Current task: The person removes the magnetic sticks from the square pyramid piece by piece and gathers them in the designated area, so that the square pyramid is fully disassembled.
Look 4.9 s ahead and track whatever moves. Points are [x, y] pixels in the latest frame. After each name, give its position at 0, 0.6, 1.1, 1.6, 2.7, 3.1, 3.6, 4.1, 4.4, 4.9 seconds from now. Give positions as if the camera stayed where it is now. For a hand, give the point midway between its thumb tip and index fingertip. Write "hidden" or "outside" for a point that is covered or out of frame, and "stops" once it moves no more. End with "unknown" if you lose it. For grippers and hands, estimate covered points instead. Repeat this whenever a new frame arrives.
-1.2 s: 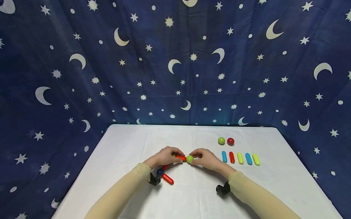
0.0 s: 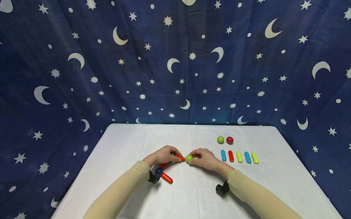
green magnetic ball: [189, 159] [193, 152] [231, 132] [241, 134] [239, 140] stops
left hand: [183, 161] [182, 161] [183, 161] [183, 161] [183, 161] [183, 161] [183, 161] [183, 161] [184, 161] [175, 157]
right hand: [190, 161] [195, 154] [233, 134] [243, 136] [242, 141] [241, 141] [241, 141] [243, 137] [240, 126] [200, 140]

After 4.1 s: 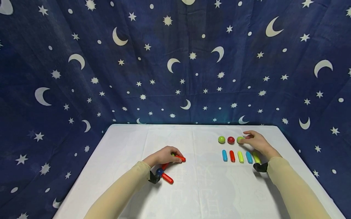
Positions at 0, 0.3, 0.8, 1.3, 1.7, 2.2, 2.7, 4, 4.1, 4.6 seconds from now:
red magnetic stick: [181, 158] [182, 159] [181, 160] [183, 160] [184, 160] [184, 160] [205, 148] [264, 158] stops
left hand: [184, 161] [185, 161] [175, 158] [178, 157] stops
right hand: [244, 137] [242, 126] [201, 140] [185, 160] [185, 163] [185, 162] [207, 148] [267, 156] stops

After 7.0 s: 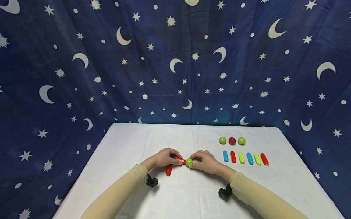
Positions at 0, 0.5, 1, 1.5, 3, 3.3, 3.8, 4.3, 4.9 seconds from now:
green magnetic ball: [189, 162] [190, 163] [201, 154] [243, 135] [252, 141] stops
right hand: [190, 164] [191, 165] [202, 155] [245, 136] [256, 143] [257, 144] [256, 143] [258, 140] [226, 133]

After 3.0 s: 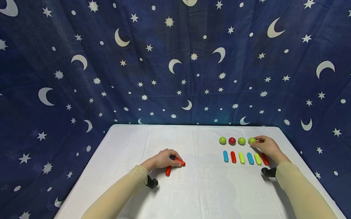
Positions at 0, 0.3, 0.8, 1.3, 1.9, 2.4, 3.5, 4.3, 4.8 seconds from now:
red magnetic stick: [181, 162] [181, 163] [181, 162] [181, 162] [182, 162] [183, 163] [184, 160] [187, 160] [228, 144]
left hand: [183, 165] [183, 165] [183, 165] [183, 165] [178, 159] stops
right hand: [256, 143] [257, 143] [256, 143] [258, 140] [226, 134] [187, 164] [185, 163] [187, 162] [230, 143]

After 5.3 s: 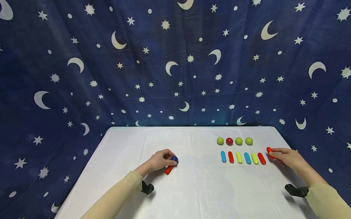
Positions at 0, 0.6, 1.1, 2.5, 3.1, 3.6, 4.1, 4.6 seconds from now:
blue magnetic ball: [174, 160] [174, 160] [175, 160] [184, 165] [184, 165] [184, 164] [189, 160] [228, 139]
red magnetic stick: [169, 169] [169, 169] [169, 169] [176, 166] stops
right hand: [273, 152] [274, 158] [276, 155] [186, 165] [185, 167] [185, 166] [191, 162] [230, 140]

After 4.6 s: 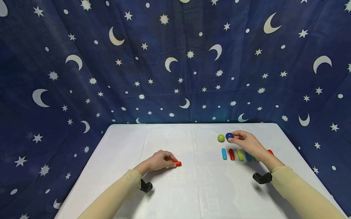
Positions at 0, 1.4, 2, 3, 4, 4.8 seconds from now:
blue magnetic ball: [229, 137] [262, 137] stops
red magnetic stick: [177, 164] [177, 164] [177, 164] [177, 164] [187, 158] hidden
left hand: [178, 166] [177, 166] [177, 166] [177, 166] [186, 162] unknown
right hand: [231, 137] [266, 139] [267, 140] [266, 140] [251, 131] unknown

